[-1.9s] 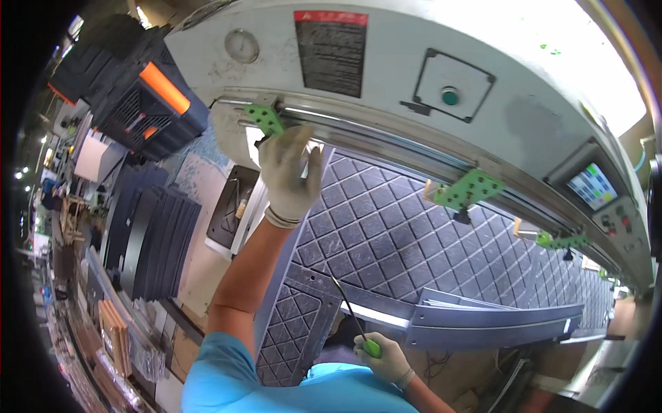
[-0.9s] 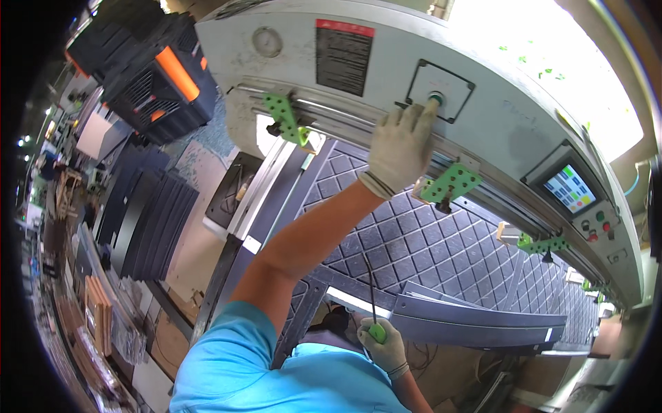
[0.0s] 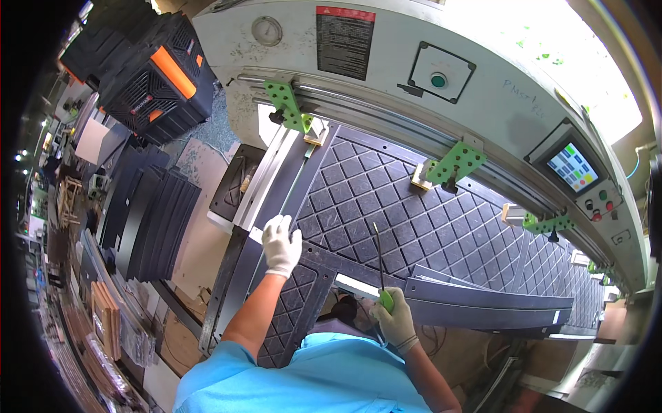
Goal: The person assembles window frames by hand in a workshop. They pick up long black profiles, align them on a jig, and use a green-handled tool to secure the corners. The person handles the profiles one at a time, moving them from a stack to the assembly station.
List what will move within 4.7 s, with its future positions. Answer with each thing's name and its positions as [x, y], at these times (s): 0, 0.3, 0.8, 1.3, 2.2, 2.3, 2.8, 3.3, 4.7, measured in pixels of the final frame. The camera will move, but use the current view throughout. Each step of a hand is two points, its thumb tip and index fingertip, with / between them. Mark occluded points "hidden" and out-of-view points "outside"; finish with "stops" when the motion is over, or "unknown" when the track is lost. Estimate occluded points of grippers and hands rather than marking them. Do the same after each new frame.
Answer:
green-handled air blow gun: [386, 300] [379, 286] [386, 290] [378, 299] [367, 298] [365, 297] [362, 294] [357, 289] [355, 284]
long dark grooved panel: [279, 212] [274, 228] [272, 240] [275, 252] [279, 252] [278, 250] [280, 247] hidden [307, 205]
left hand: [297, 232]/[288, 218] [278, 259]/[262, 243] [269, 284]/[252, 265] stops
right hand: [376, 301]/[381, 295] [366, 285]/[375, 279] [374, 288]/[379, 284] [367, 300]/[373, 293] [356, 299]/[361, 294] [356, 299]/[361, 293] [354, 295]/[359, 289] [348, 289]/[353, 284] [344, 284]/[349, 279]

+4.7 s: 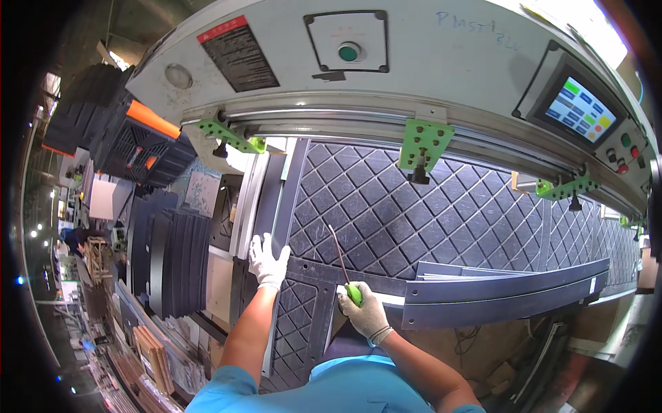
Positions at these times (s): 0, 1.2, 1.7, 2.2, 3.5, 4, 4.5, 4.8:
green-handled air blow gun: [354, 294] [362, 306] [373, 292] [361, 283] [359, 292] [348, 289] [370, 319] [443, 362]
long dark grooved panel: [275, 229] [299, 295] [298, 294] [305, 294] [290, 287] [290, 286] [289, 323] [280, 335]
pale green spacer strip: [288, 163] [274, 241] stops
left hand: [286, 250]/[265, 234] [282, 264]/[261, 252] [312, 309]/[281, 275] [315, 338]/[277, 304] [281, 292]/[265, 297] [280, 295]/[262, 298] [266, 343]/[264, 337] [260, 354]/[258, 346]
right hand: [340, 297]/[348, 290] [351, 308]/[357, 306] [360, 292]/[363, 289] [349, 282]/[346, 273] [345, 290]/[355, 290] [333, 289]/[340, 285] [364, 313]/[345, 299] [437, 370]/[418, 354]

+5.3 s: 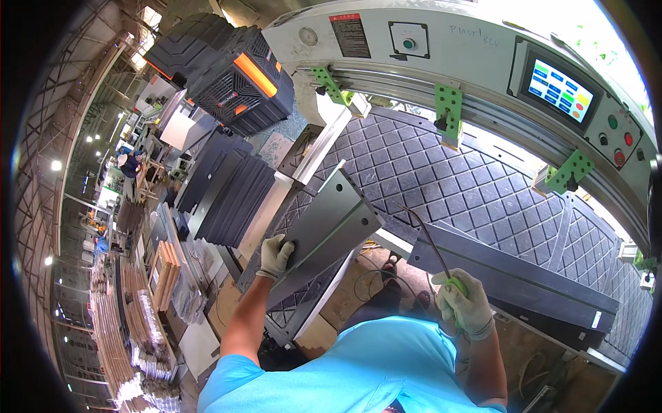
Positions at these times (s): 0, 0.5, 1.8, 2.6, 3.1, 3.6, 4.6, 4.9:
green-handled air blow gun: [455, 288] [425, 256] [420, 268] [409, 293] [408, 297] [410, 294] [431, 276] [425, 275]
long dark grooved panel: [316, 241] [329, 248] [350, 264] [368, 269] [361, 268] [358, 265] [348, 279] [331, 277]
left hand: [294, 244]/[288, 247] [302, 251]/[294, 255] [311, 265]/[298, 267] [294, 281]/[289, 277] [292, 285]/[285, 281] [298, 284]/[290, 279] [274, 300]/[288, 291] [242, 284]/[254, 273]
right hand: [446, 287]/[436, 282] [419, 251]/[412, 245] [397, 274]/[403, 253] [387, 314]/[386, 272] [388, 324]/[382, 276] [390, 319]/[383, 279] [410, 286]/[411, 266] [406, 285]/[405, 267]

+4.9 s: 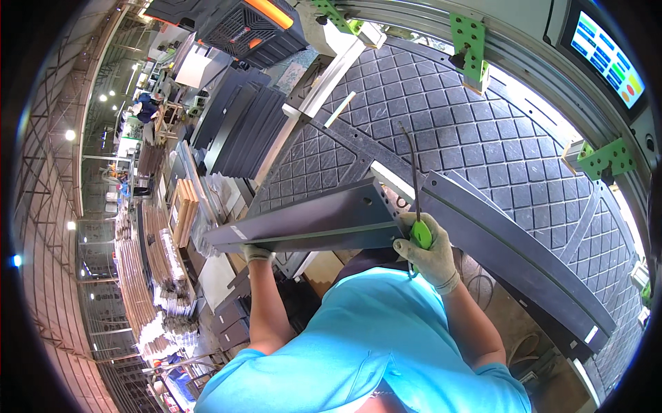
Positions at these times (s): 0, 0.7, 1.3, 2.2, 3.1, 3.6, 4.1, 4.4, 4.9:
green-handled air blow gun: [420, 235] [407, 210] [368, 223] [407, 194] [415, 189] [412, 199] [406, 198] [404, 195] [404, 192]
long dark grooved panel: [310, 227] [149, 227] [260, 213] [304, 155] [290, 129] stops
pale green spacer strip: [340, 109] [340, 109] [340, 109] [340, 109] [340, 109] [361, 102] [374, 104] stops
left hand: [242, 222]/[255, 210] [138, 224]/[144, 221] [244, 243]/[251, 245] [286, 196]/[282, 204] [320, 150]/[312, 140] [355, 118]/[355, 111] [370, 122]/[369, 124] stops
right hand: [395, 244]/[399, 222] [391, 214]/[389, 202] [353, 210]/[344, 201] [396, 189]/[394, 179] [404, 181]/[406, 177] [402, 191]/[404, 188] [396, 189]/[400, 186] [393, 189]/[398, 184] [392, 185]/[398, 181]

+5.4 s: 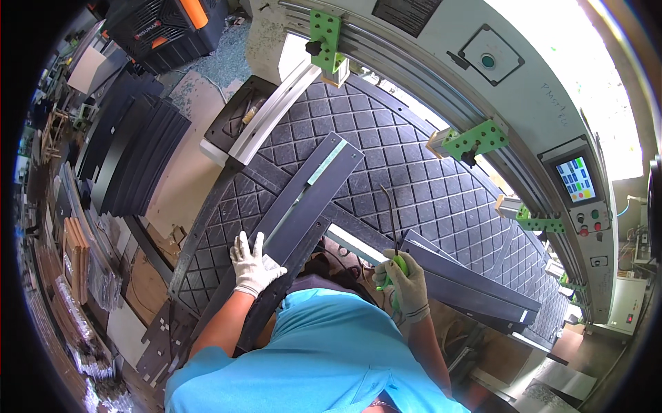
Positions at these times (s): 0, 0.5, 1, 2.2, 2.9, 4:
green-handled air blow gun: [398, 266] [386, 259] [387, 261] [390, 266] [388, 264] [395, 268]
long dark grooved panel: [280, 229] [268, 221] [268, 187] [285, 152] [286, 149] [293, 162]
left hand: [282, 271]/[260, 231] [282, 251]/[261, 215] [283, 210]/[262, 176] [286, 176]/[269, 145] [287, 173]/[270, 142] [344, 83]/[336, 53]
right hand: [388, 263]/[384, 255] [376, 257]/[372, 248] [377, 260]/[373, 252] [380, 262]/[376, 255] [380, 259]/[375, 253] [385, 264]/[383, 258]

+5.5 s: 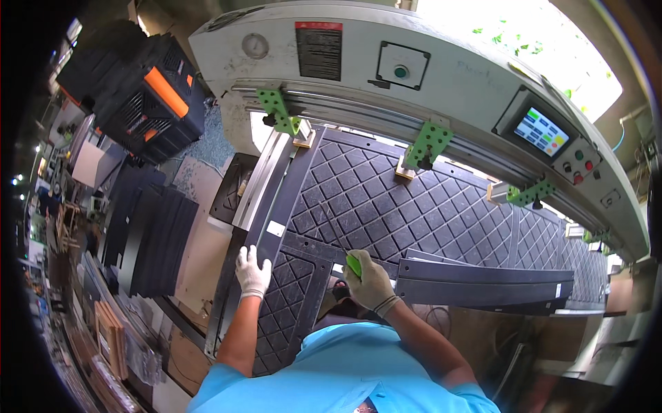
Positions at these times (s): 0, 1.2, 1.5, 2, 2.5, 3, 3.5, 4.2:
green-handled air blow gun: [354, 265] [373, 263] [374, 258] [371, 257] [368, 256] [363, 255] [361, 259] [359, 272]
long dark grooved panel: [271, 223] [268, 222] [268, 221] [268, 222] [267, 221] [266, 220] [266, 219] [269, 248]
left hand: [267, 262]/[251, 246] [266, 280]/[249, 259] [266, 280]/[249, 260] [267, 280]/[249, 260] [267, 281]/[248, 260] [266, 280]/[247, 260] [264, 279]/[247, 259] [276, 307]/[255, 286]
right hand: [346, 270]/[353, 254] [366, 265]/[372, 254] [366, 261]/[374, 248] [364, 258]/[371, 247] [360, 257]/[367, 247] [356, 258]/[363, 248] [353, 261]/[360, 250] [351, 275]/[355, 268]

